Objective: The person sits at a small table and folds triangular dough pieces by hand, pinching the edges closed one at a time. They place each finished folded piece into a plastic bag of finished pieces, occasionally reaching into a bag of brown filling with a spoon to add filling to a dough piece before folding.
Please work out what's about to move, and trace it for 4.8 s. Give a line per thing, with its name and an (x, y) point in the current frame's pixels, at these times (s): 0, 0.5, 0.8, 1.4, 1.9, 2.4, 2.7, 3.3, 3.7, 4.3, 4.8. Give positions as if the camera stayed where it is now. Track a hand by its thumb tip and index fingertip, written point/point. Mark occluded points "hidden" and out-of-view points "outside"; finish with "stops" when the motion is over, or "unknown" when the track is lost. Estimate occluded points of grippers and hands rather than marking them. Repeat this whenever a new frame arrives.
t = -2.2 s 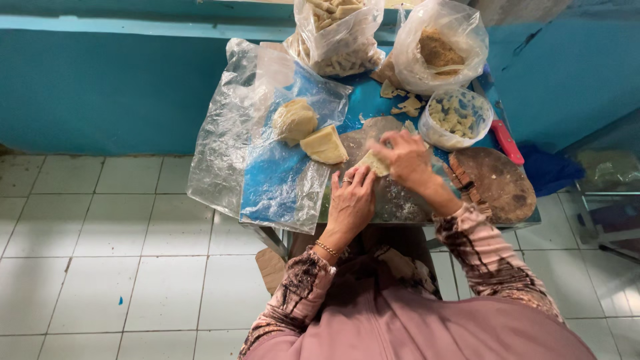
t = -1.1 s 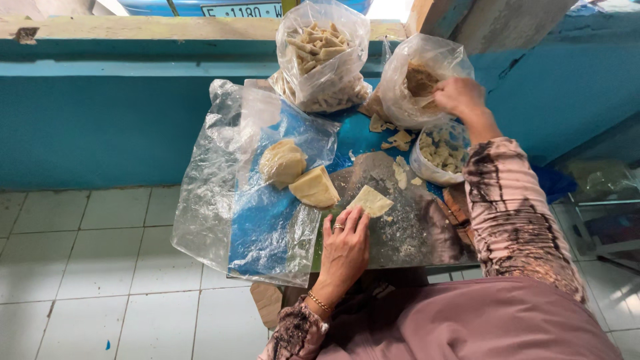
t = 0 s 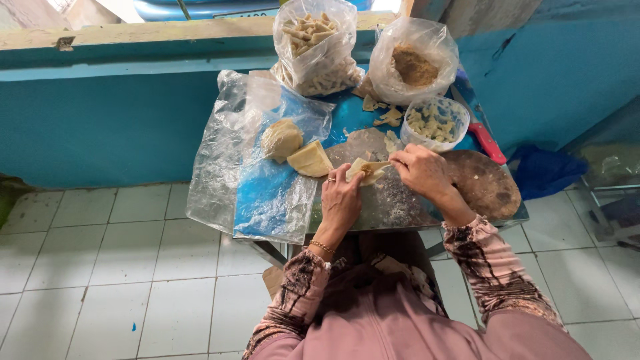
white plastic spoon: (378, 166) (388, 154) (424, 62) (418, 75) stops
left hand: (357, 186)/(362, 171) (362, 192)/(367, 178) (359, 189)/(355, 173) (354, 187)/(350, 179) (356, 175)/(353, 169) (356, 180)/(358, 178) (355, 169)/(355, 170) (359, 166)/(359, 167) (359, 167)/(360, 163) (358, 166)/(359, 162) (354, 184)/(356, 170)
right hand: (391, 162)/(393, 160) (409, 149)/(406, 150) (439, 63)/(439, 67) (379, 179)/(385, 175) (371, 178)/(375, 170) (370, 186)/(368, 177) (361, 173)/(365, 169) (363, 169)/(366, 166) (369, 167)/(368, 164) (367, 161)/(367, 158) (361, 169)/(362, 152)

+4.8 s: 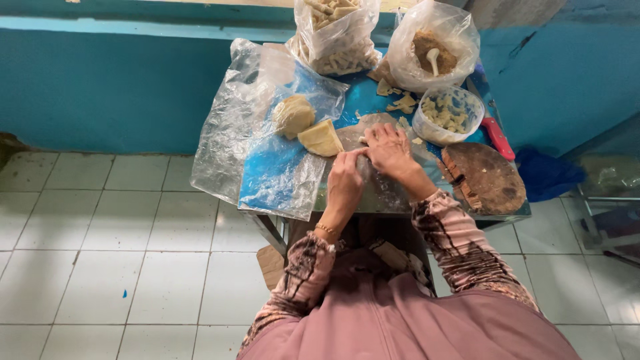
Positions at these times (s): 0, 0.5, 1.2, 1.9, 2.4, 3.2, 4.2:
triangular dough wrapper: (367, 148) outside hidden hidden hidden hidden hidden
triangular dough wrapper: hidden hidden (314, 132) (323, 123) (362, 103) (374, 166) (374, 166)
triangular dough wrapper: hidden hidden hidden hidden hidden (342, 130) (371, 155)
left hand: (356, 163)/(359, 150) (357, 176)/(363, 164) (350, 167)/(350, 159) (330, 157)/(326, 132) (328, 152)/(324, 136) (339, 123)/(339, 123) (360, 157)/(362, 159)
right hand: (364, 151)/(367, 134) outside (331, 135)/(330, 131) (334, 128)/(333, 125) (370, 107)/(367, 101) (341, 129)/(342, 116) (385, 165)/(382, 158)

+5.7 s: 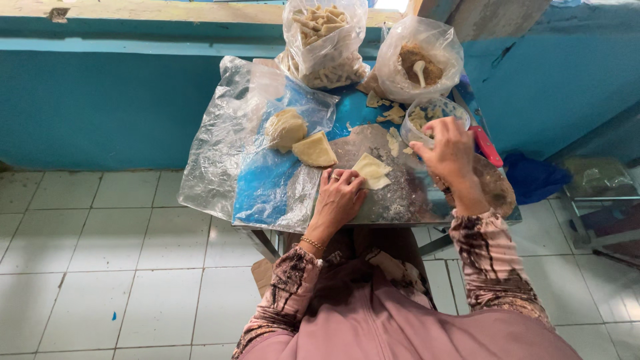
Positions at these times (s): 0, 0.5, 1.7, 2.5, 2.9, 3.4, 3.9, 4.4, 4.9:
white plastic spoon: (420, 72) (420, 72) (420, 72) (420, 72) (422, 71) (420, 68) (433, 77) (384, 171) (387, 173)
right hand: (413, 148)/(424, 135) (389, 171)/(371, 163) (386, 144)/(368, 137) (418, 150)/(400, 144) (418, 80)/(430, 72) (425, 68)/(420, 66) (452, 76)/(448, 78) (403, 162)/(399, 160) (407, 175)/(400, 167)

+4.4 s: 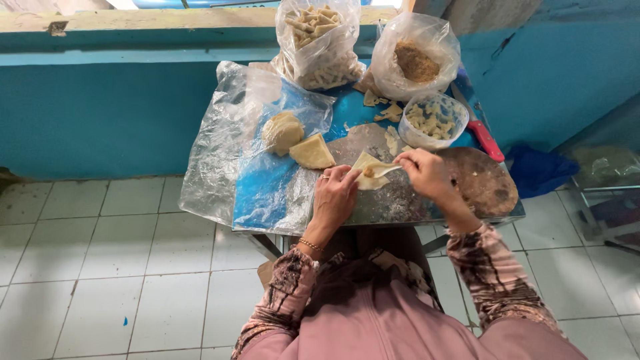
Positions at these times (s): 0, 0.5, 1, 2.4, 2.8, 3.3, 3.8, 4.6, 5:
white plastic spoon: (383, 170) (384, 172) (388, 174) (425, 75) stops
left hand: (356, 185)/(359, 171) (360, 191)/(367, 178) (359, 189)/(366, 177) (360, 186)/(361, 173) (358, 183)/(360, 176) (359, 183)/(362, 179) (360, 178)/(361, 176) (360, 177)/(361, 172) (360, 170)/(360, 167)
right hand: (402, 160)/(398, 158) (406, 174)/(398, 166) (410, 166)/(405, 162) (375, 188)/(379, 178) (379, 181)/(384, 172) (374, 190)/(374, 173) (395, 178)/(398, 168) (371, 189)/(370, 176) (368, 174)/(373, 167)

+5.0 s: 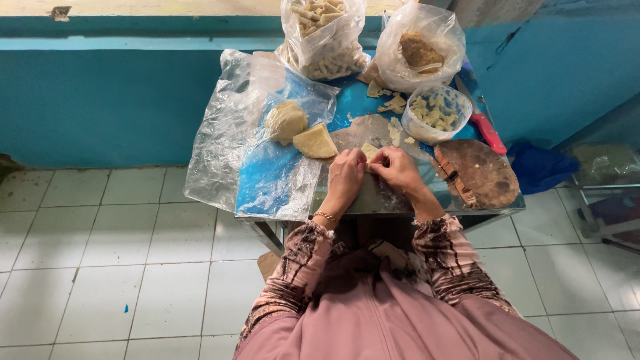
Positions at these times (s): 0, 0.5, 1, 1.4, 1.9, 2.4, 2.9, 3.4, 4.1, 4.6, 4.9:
white plastic spoon: (428, 67) (428, 67) (428, 67) (428, 67) (428, 67) (428, 67) (428, 67) (428, 67) (427, 66) (418, 52) (420, 66)
triangular dough wrapper: (369, 155) (366, 155) (367, 152) (367, 152) (368, 150) (365, 149) (370, 7) hidden hidden hidden hidden
left hand: (362, 162)/(362, 160) (362, 162)/(363, 162) (362, 158)/(362, 156) (363, 155)/(362, 155) (361, 150)/(361, 148) (360, 153)/(359, 146) (359, 173)/(362, 161) (360, 177)/(363, 167) stops
right hand: (370, 166)/(375, 160) (368, 163)/(373, 159) (370, 159)/(370, 156) (370, 163)/(373, 158) (371, 156)/(373, 153) (371, 158)/(372, 148) (377, 11)/(376, 7) (434, 48)/(442, 50) (432, 70)/(433, 67) (429, 51)/(428, 55) (431, 62)/(428, 63)

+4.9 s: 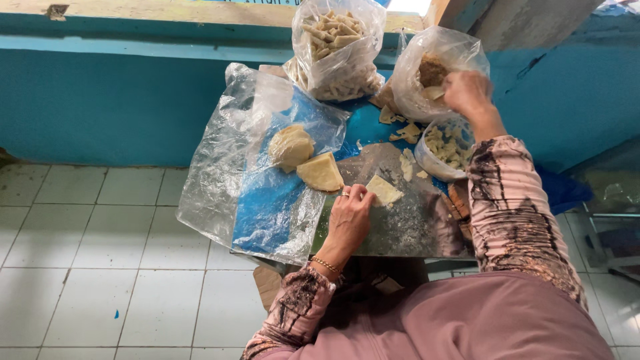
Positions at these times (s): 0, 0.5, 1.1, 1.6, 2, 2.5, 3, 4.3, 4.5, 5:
white plastic spoon: (437, 92) (406, 158) (388, 188) (450, 93) (432, 94) stops
triangular dough wrapper: (384, 191) (381, 191) (379, 188) (382, 187) (382, 187) (380, 184) (376, 183) (373, 176) (372, 174) (373, 171)
left hand: (364, 208)/(371, 201) (361, 192)/(366, 183) (361, 193)/(367, 185) (367, 193)/(358, 189) (368, 190)/(361, 189) (373, 187)/(371, 183) (374, 193)/(373, 190) (370, 170)/(367, 172) stops
right hand: (448, 86)/(445, 86) (419, 149)/(419, 148) (405, 192)/(393, 178) (462, 84)/(461, 84) (422, 144)/(421, 143) (389, 186)/(395, 180) (380, 197)/(379, 183) (378, 184)/(378, 176) (375, 178)/(377, 173) (379, 170)/(380, 165)

